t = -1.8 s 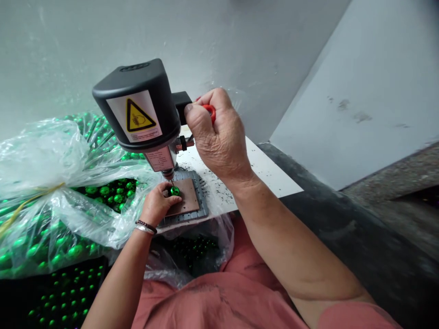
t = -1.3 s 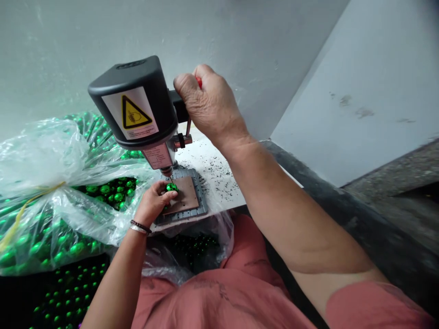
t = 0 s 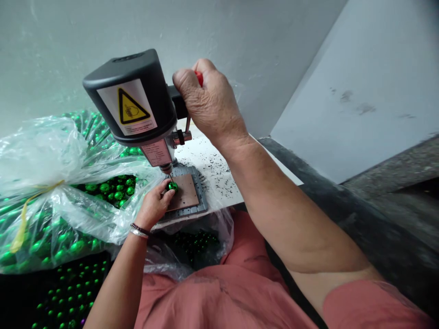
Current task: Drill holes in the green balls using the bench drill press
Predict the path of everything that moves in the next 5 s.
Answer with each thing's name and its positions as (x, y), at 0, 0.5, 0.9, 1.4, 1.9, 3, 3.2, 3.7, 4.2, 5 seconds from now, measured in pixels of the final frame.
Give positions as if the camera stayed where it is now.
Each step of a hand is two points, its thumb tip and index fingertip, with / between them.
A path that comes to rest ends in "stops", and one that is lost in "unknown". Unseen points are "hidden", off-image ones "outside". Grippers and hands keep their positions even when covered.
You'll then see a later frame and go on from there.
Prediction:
drill press lever with red knob: (198, 80) (198, 80) (198, 81) (201, 97) (209, 154) (198, 95) (193, 82) (191, 82) (200, 84) (201, 87)
shiny green ball: (173, 186) (174, 186) (174, 186) (176, 187) (176, 188) (174, 193) (187, 245) hidden hidden hidden
shiny green ball: hidden hidden hidden hidden hidden hidden hidden (155, 203) (168, 190) (176, 187)
left hand: (174, 190)/(171, 181) (176, 189)/(173, 182) (176, 188)/(174, 183) (179, 191)/(175, 183) (179, 191)/(175, 183) (178, 201)/(177, 191) (175, 209)/(172, 198) (157, 200)/(156, 193) (172, 193)/(170, 188) (180, 192)/(177, 180)
right hand: (178, 63)/(196, 89) (178, 66)/(195, 89) (178, 66)/(195, 90) (179, 85)/(196, 105) (195, 150)/(200, 153) (181, 90)/(193, 107) (178, 70)/(189, 94) (176, 70)/(186, 91) (178, 72)/(194, 91) (177, 80)/(196, 97)

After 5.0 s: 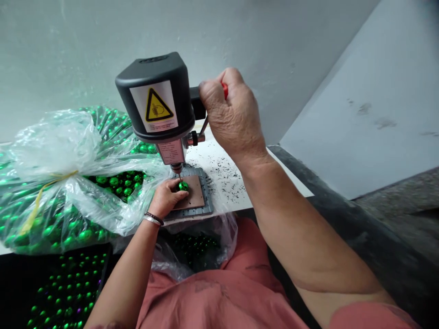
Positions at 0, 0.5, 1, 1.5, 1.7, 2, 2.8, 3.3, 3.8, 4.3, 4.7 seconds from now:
drill press lever with red knob: (224, 90) (224, 158) (224, 169) (219, 93) (224, 91) (222, 95) (223, 101) (225, 104) (226, 103) (226, 103) (224, 93)
shiny green ball: (183, 186) (183, 188) (183, 188) (180, 192) (182, 218) hidden hidden hidden hidden hidden hidden
shiny green ball: hidden hidden hidden hidden hidden hidden (115, 172) (170, 192) (178, 187) (180, 187) (183, 187)
left hand: (187, 192)/(184, 180) (187, 192)/(186, 180) (187, 192)/(186, 181) (185, 199)/(181, 191) (182, 220)/(178, 203) (136, 186)/(137, 180) (112, 175)/(116, 173) (176, 197)/(174, 188) (182, 193)/(181, 185) (183, 193)/(179, 183) (184, 193)/(181, 182)
right hand: (201, 82)/(217, 100) (211, 149)/(215, 154) (211, 165)/(213, 161) (205, 88)/(212, 109) (204, 78)/(211, 98) (203, 80)/(209, 101) (205, 85)/(213, 108) (207, 85)/(215, 109) (207, 88)/(217, 108) (204, 82)/(218, 106) (199, 82)/(216, 103)

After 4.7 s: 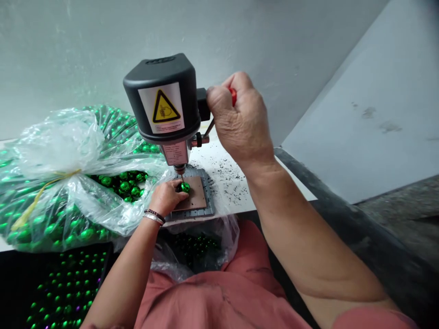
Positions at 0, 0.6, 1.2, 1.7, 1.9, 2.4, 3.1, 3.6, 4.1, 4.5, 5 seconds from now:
drill press lever with red knob: (231, 96) (233, 135) (231, 149) (229, 161) (228, 165) (228, 171) (231, 106) (232, 116) stops
shiny green ball: (185, 188) (185, 188) (185, 188) (185, 189) (185, 189) (184, 189) (183, 219) hidden hidden hidden hidden
shiny green ball: hidden hidden hidden hidden hidden hidden (168, 218) (171, 193) (171, 191) (180, 188) (185, 187)
left hand: (186, 194)/(182, 183) (186, 193)/(184, 187) (186, 194)/(185, 188) (186, 195)/(185, 191) (186, 195)/(186, 191) (186, 195)/(185, 192) (182, 227)/(186, 208) (176, 198)/(175, 190) (175, 193)/(173, 182) (181, 192)/(180, 182) (188, 191)/(187, 182)
right hand: (206, 84)/(222, 106) (218, 124)/(222, 137) (218, 142)/(223, 150) (216, 156)/(220, 159) (216, 161)/(218, 162) (215, 167)/(218, 164) (213, 94)/(218, 113) (213, 105)/(220, 119) stops

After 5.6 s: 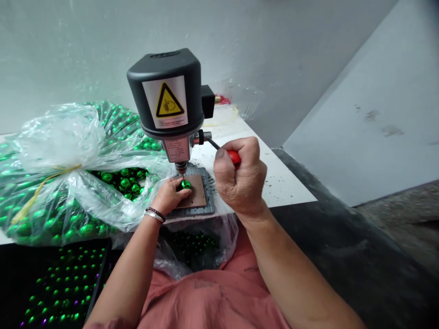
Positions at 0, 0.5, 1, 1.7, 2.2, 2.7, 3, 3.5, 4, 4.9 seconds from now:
drill press lever with red knob: (233, 158) (230, 171) (237, 96) (237, 106) (237, 111) (237, 110) (235, 86) (236, 88) (237, 120) (230, 169)
shiny green ball: (185, 186) (185, 186) (182, 216) hidden hidden hidden hidden hidden hidden hidden
shiny green ball: hidden hidden hidden hidden (152, 190) (179, 191) (179, 184) (182, 184) stops
shiny green ball: hidden hidden hidden hidden (144, 211) (174, 209) hidden hidden hidden hidden
left hand: (189, 190)/(188, 190) (189, 189)/(187, 191) (182, 222)/(186, 200) unknown
right hand: (221, 152)/(223, 155) (217, 163)/(219, 162) (215, 85)/(225, 103) (218, 94)/(225, 112) (216, 99)/(225, 114) (218, 94)/(224, 113) (209, 78)/(229, 98) (213, 66)/(229, 96) (220, 107)/(226, 122) (215, 168)/(219, 163)

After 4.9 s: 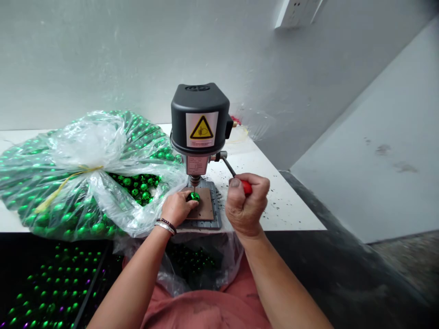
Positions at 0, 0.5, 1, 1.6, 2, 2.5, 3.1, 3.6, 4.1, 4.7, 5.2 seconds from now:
drill press lever with red knob: (245, 187) (258, 128) (257, 133) (259, 131) (259, 132) (259, 121) (259, 121) (253, 166) (247, 184) (256, 130) (258, 133)
shiny green ball: hidden hidden (180, 203) (185, 198) (188, 202) (191, 195) (195, 196) (195, 198) (195, 197) (191, 200) hidden
left hand: (196, 202)/(195, 197) (195, 210)/(194, 200) (178, 196)/(186, 195) (189, 203)/(187, 192) (188, 205)/(189, 192) (194, 199)/(192, 194) (197, 202)/(195, 191) (198, 203)/(198, 197) (198, 203)/(198, 195) (194, 207)/(195, 198) (147, 185)/(146, 180)
right hand: (231, 185)/(234, 180) (244, 117)/(245, 133) (244, 121)/(246, 136) (245, 116)/(246, 134) (246, 116)/(247, 134) (239, 107)/(249, 126) (238, 108)/(250, 126) (240, 161)/(246, 167) (235, 177)/(237, 176) (242, 123)/(245, 137) (240, 121)/(243, 132)

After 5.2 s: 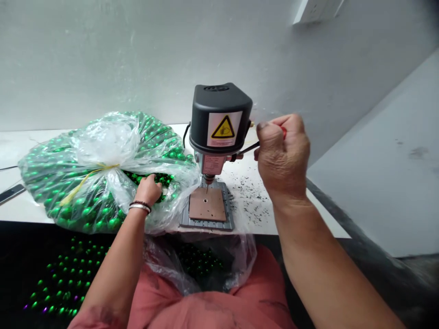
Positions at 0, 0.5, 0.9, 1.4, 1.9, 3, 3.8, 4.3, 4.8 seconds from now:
drill press lever with red knob: (282, 133) (282, 140) (281, 140) (283, 131) (284, 126) (274, 107) (275, 108) (275, 108) (281, 145)
shiny green ball: hidden (165, 181) (190, 199) (201, 200) (198, 197) (205, 194) (204, 194) (206, 196) (207, 197)
shiny green ball: hidden hidden (180, 221) (191, 202) hidden hidden hidden hidden hidden
left hand: (160, 183)/(158, 179) (168, 184)/(165, 180) (186, 200)/(192, 193) (200, 204)/(202, 195) (202, 199)/(197, 192) (207, 196)/(204, 189) (206, 197)/(204, 192) (207, 200)/(205, 191) (209, 202)/(206, 192)
right hand: (263, 120)/(264, 132) (265, 127)/(266, 137) (269, 128)/(267, 141) (273, 115)/(269, 133) (271, 110)/(273, 130) (264, 96)/(270, 113) (263, 95)/(269, 114) (264, 95)/(271, 113) (266, 135)/(274, 146)

